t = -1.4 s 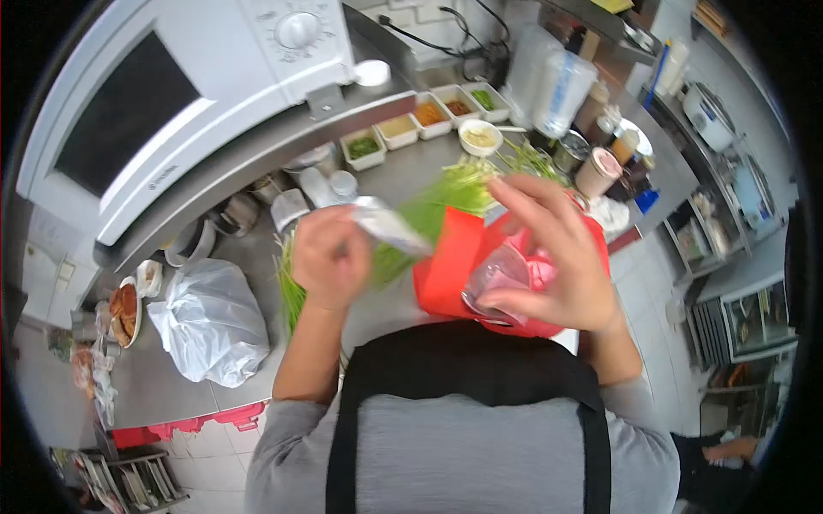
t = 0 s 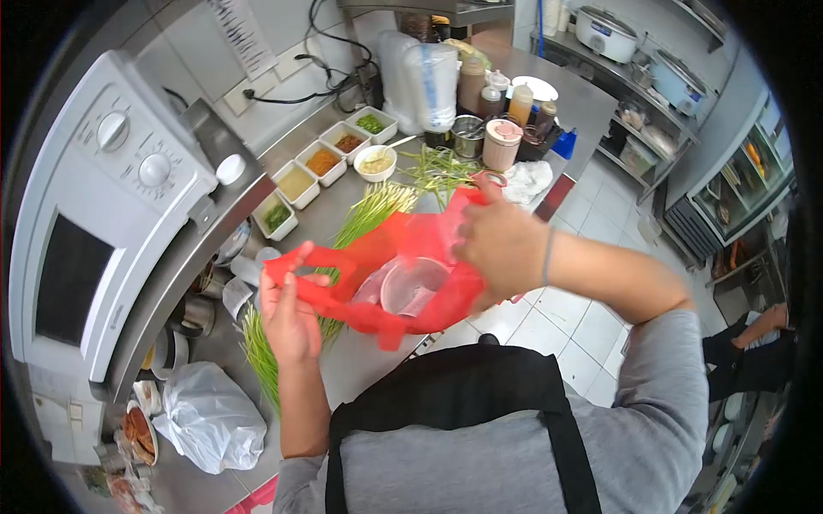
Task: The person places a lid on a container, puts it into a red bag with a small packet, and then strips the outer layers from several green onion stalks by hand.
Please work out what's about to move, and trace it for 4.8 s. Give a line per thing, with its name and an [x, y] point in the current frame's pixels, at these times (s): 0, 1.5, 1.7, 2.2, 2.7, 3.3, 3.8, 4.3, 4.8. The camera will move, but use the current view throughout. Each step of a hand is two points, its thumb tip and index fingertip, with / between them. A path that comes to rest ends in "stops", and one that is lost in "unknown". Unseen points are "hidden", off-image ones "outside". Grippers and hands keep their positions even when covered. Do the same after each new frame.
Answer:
red plastic bag: [392, 272] [694, 158] [670, 126] [576, 40] [508, 32] stops
left hand: [286, 274]/[287, 253] [691, 99]/[690, 94] [673, 76]/[671, 72] [643, 44]/[642, 43] [630, 30]/[629, 30] [667, 53]/[667, 54] [741, 129]/[741, 132] [776, 204]/[776, 208] unknown
right hand: [482, 292]/[474, 253] [707, 129]/[707, 121] [677, 102]/[674, 95] [573, 8]/[569, 5] [512, 8]/[505, 4] outside [690, 39]/[685, 29] [719, 70]/[716, 59] [750, 116]/[744, 99]

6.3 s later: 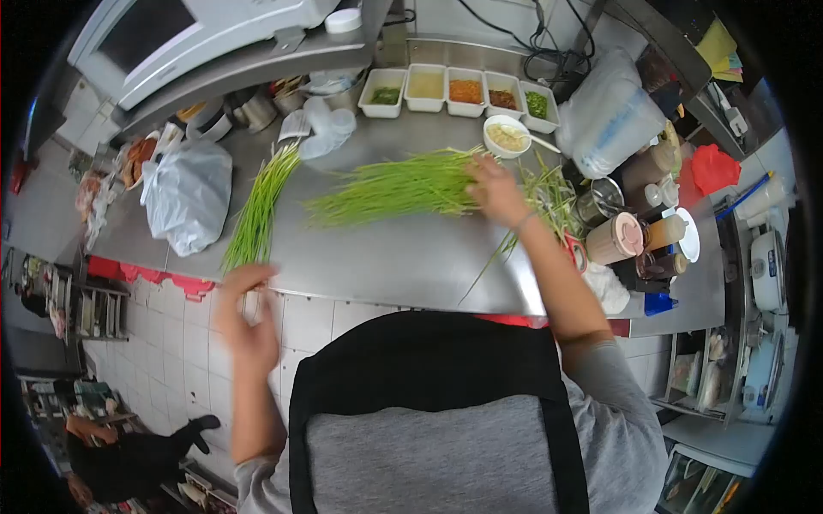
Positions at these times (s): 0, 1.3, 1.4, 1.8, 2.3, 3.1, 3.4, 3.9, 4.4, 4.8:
green onion stalk: hidden [426, 173] [433, 186] [441, 207] [446, 205] [443, 212] [307, 192] [267, 178] hidden hidden
left hand: [262, 291]/[263, 274] [424, 169]/[425, 169] [430, 184]/[431, 185] [441, 204]/[447, 203] [447, 208]/[445, 207] [442, 218]/[439, 212] [306, 192]/[305, 192] [285, 186]/[263, 159] [328, 168]/[312, 135] [415, 201]/[415, 161]
right hand: [470, 190]/[468, 165] [468, 184]/[466, 182] [460, 180]/[457, 177] [458, 198]/[454, 193] [463, 203]/[464, 201] [477, 213]/[472, 189] [493, 190]/[490, 187] [518, 182]/[510, 184] [473, 173]/[472, 168] [469, 213]/[469, 211]

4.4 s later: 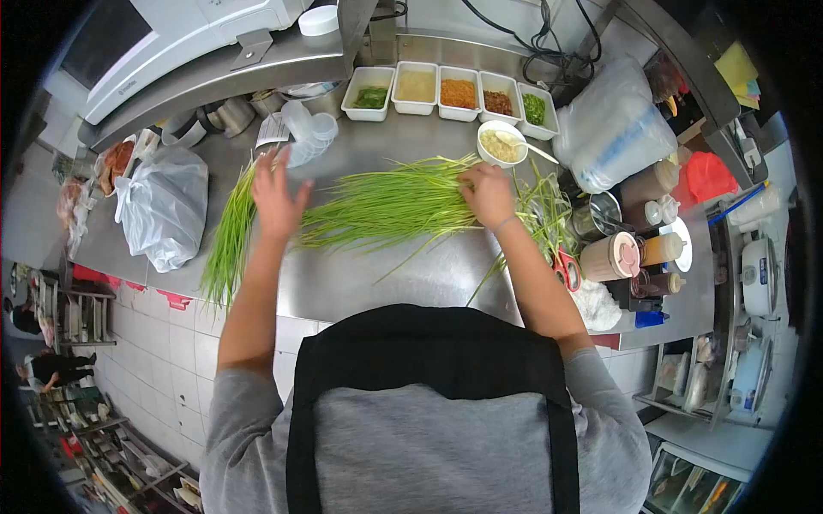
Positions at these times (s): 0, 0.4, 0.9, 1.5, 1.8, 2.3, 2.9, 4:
green onion stalk: hidden hidden hidden [455, 201] [453, 216] [454, 221] [448, 229] [244, 181]
left hand: [307, 183]/[288, 148] [401, 225]/[403, 183] [409, 263]/[419, 244] [453, 211]/[455, 204] [448, 224]/[453, 228] [449, 226]/[450, 229] [443, 232]/[442, 236] [259, 177]/[244, 160]
right hand: [465, 187]/[464, 182] [460, 234]/[460, 232] [467, 180]/[462, 175] [498, 194]/[501, 175] [477, 212]/[475, 201] [466, 221]/[466, 219] [459, 231]/[462, 230] [597, 191]/[598, 191]

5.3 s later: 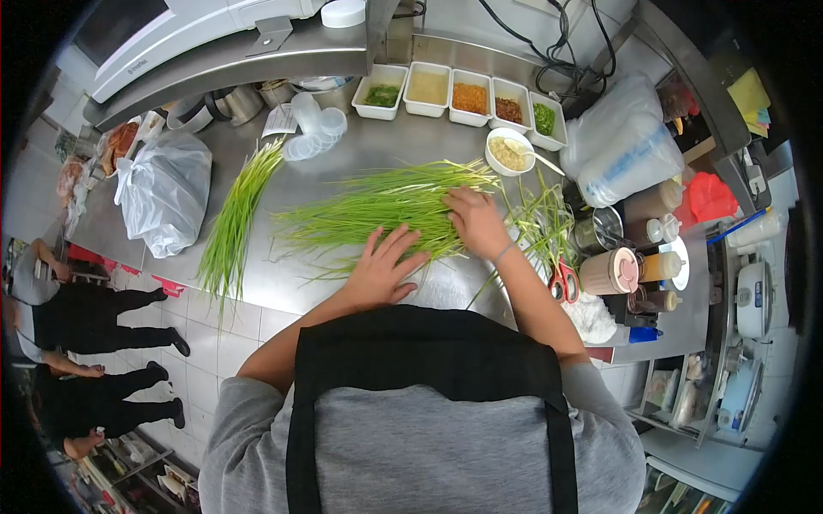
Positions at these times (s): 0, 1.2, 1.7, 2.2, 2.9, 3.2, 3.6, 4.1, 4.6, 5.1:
green onion stalk: hidden [490, 143] [498, 188] [465, 208] [460, 217] [428, 210] [417, 218] [419, 229] [417, 237] [227, 170]
left hand: [413, 288]/[427, 255] [450, 178]/[452, 149] [493, 190]/[491, 184] [461, 216]/[460, 219] [455, 226]/[454, 231] [426, 220]/[417, 219] [411, 227]/[404, 226] [411, 241]/[404, 240] [406, 244]/[400, 243] [230, 177]/[219, 167]
right hand: [453, 216]/[448, 202] [593, 131]/[593, 118] [543, 179]/[538, 157] [503, 198]/[489, 195] [494, 197]/[485, 190] [519, 180]/[505, 181] [556, 177]/[533, 174] [499, 193]/[485, 193] [442, 233]/[442, 220] [498, 210]/[495, 213]

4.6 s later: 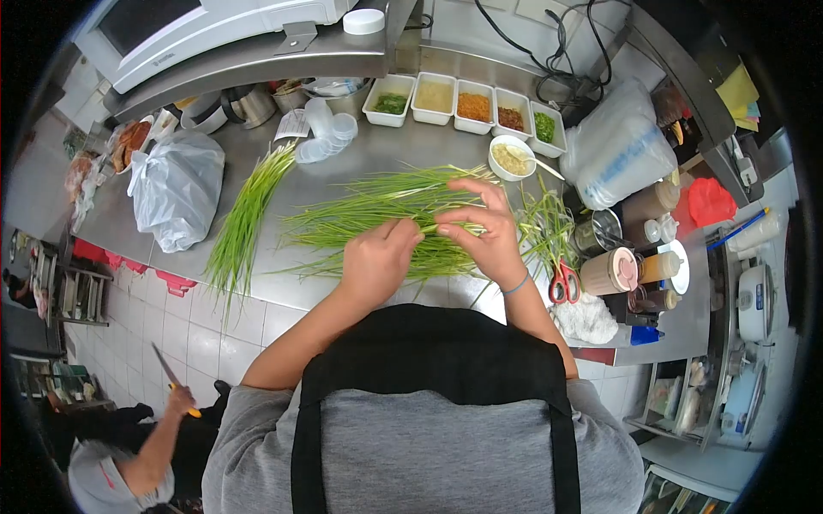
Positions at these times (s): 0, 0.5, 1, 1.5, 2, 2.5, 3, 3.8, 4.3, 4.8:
green onion stalk: [426, 229] [243, 167] hidden hidden hidden hidden hidden hidden hidden hidden
green onion stalk: hidden hidden hidden [469, 204] [480, 176] [505, 198] [364, 174] [425, 208] [424, 213] [251, 177]
left hand: [414, 236]/[409, 234] [245, 173]/[234, 163] [343, 190]/[335, 157] [421, 239]/[417, 222] [440, 190]/[445, 165] [501, 204]/[500, 216] [359, 183]/[356, 181] [419, 216]/[413, 214] [416, 220]/[412, 218] [255, 179]/[238, 163]
right hand: [448, 224]/[449, 212] [501, 208]/[498, 212] [504, 228]/[498, 217] [513, 202]/[512, 197] [553, 165]/[546, 155] [520, 195]/[515, 180] [545, 186]/[536, 183] [454, 189]/[439, 197] [455, 195]/[451, 199] [536, 196]/[525, 194]

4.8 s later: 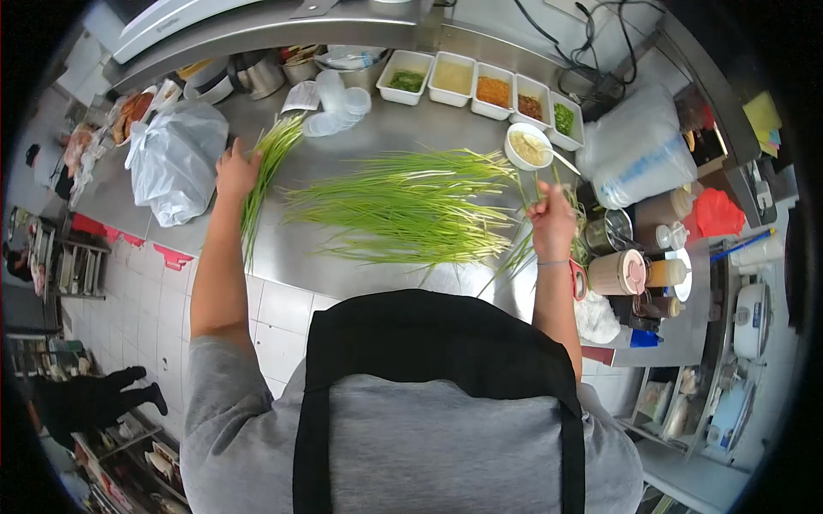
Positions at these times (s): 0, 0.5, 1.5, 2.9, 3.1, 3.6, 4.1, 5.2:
green onion stalk: hidden hidden [518, 197] [496, 203] [510, 217] [245, 134] [292, 133] hidden
left hand: [260, 152]/[243, 134] [340, 146]/[329, 104] [505, 200]/[514, 188] [487, 208]/[482, 202] [496, 225]/[495, 217] [240, 140]/[235, 137] [305, 135]/[300, 121] [492, 190]/[495, 186]
right hand: [554, 189]/[542, 186] [516, 208]/[512, 202] [572, 182]/[576, 166] [546, 228]/[559, 207] [535, 215]/[530, 202] [528, 196]/[524, 195] [510, 216]/[507, 213] [563, 148]/[559, 131]

